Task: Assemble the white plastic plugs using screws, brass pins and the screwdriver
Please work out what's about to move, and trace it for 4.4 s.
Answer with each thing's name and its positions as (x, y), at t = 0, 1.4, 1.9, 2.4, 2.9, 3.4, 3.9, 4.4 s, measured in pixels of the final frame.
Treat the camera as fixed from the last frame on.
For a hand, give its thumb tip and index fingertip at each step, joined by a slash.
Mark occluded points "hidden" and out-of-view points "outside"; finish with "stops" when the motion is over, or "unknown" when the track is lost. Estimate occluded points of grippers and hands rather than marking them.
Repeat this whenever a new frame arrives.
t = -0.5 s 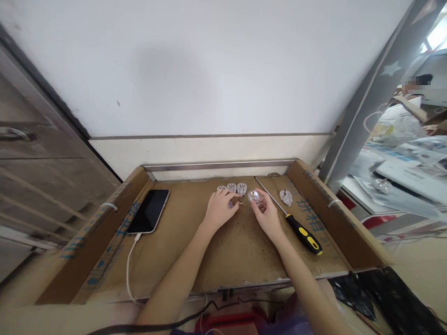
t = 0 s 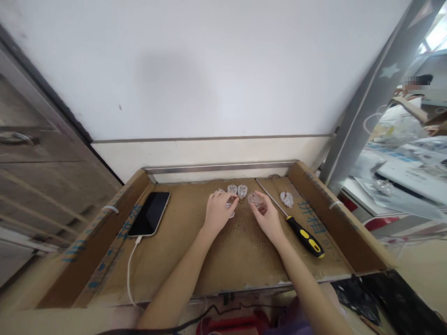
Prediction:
clear plastic plug housing: (255, 200) (243, 206) stops

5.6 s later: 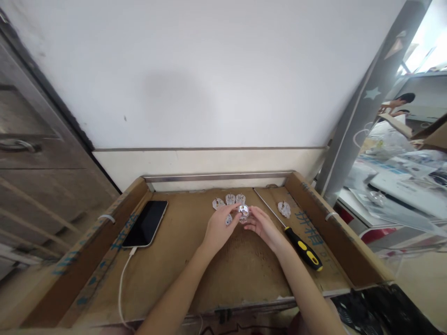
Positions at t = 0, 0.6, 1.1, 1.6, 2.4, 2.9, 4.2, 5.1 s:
clear plastic plug housing: (244, 213) (254, 207) (248, 214) (243, 218) (241, 220) (241, 221) (241, 220) hidden
white plastic plug insert: (228, 220) (227, 220) (226, 218) (235, 220) (235, 217) (238, 213) (239, 211) (244, 214)
left hand: (239, 215)/(242, 204) (236, 226)/(230, 207) (231, 227)/(226, 212) (239, 229)/(235, 213) (236, 228)/(238, 209) (236, 215)/(238, 211) (234, 213)/(234, 207) (172, 211)/(160, 196)
right hand: (249, 209)/(243, 209) (257, 205)/(251, 205) (248, 210)/(247, 208) (245, 213)/(245, 210) (241, 217)/(240, 211) (243, 213)/(242, 208) (242, 214)/(240, 211) (246, 213)/(246, 211)

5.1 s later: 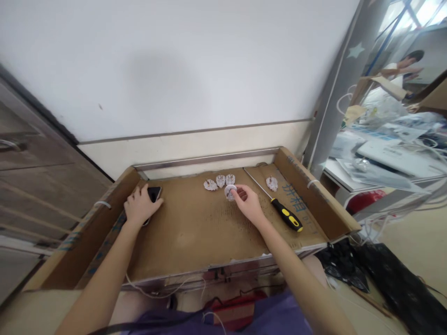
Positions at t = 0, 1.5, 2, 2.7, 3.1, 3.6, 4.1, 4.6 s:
white plastic plug insert: (230, 192) (229, 194) (229, 194) (229, 196) (229, 198) (228, 200) (227, 207) (227, 208)
right hand: (232, 190)/(233, 189) (232, 192)/(231, 189) (231, 192)/(231, 190) (231, 193)/(231, 190) (230, 194)/(231, 191) (229, 197)/(230, 194) (228, 203)/(230, 201) (232, 204)/(229, 202)

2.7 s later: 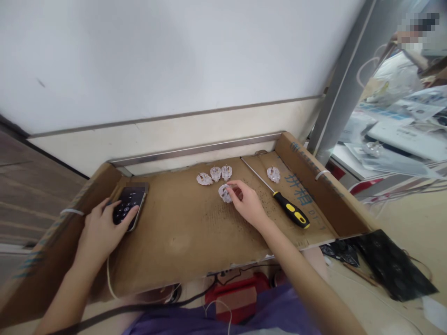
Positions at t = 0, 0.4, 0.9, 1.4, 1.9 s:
white plastic plug insert: (226, 193) (225, 195) (224, 198) (224, 205) (223, 206)
left hand: (137, 210)/(124, 205) (182, 198)/(173, 180) (221, 201)/(223, 190) (217, 204)/(218, 196) (130, 232)/(127, 223)
right hand: (228, 190)/(227, 186) (226, 191)/(227, 186) (225, 194)/(226, 190) (224, 200)/(227, 198) (229, 201)/(225, 199)

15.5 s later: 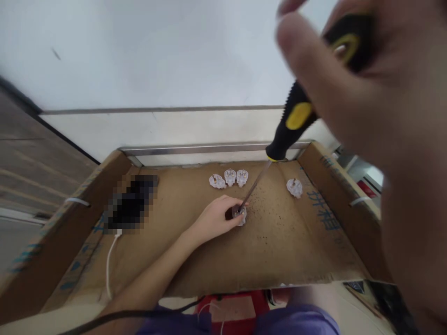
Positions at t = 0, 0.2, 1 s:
white plastic plug insert: (240, 214) (243, 222) (269, 240)
black and yellow screwdriver: (279, 147) (259, 132) (251, 157)
left hand: (243, 216)/(246, 207) (246, 214)/(248, 204) (122, 233)/(109, 228)

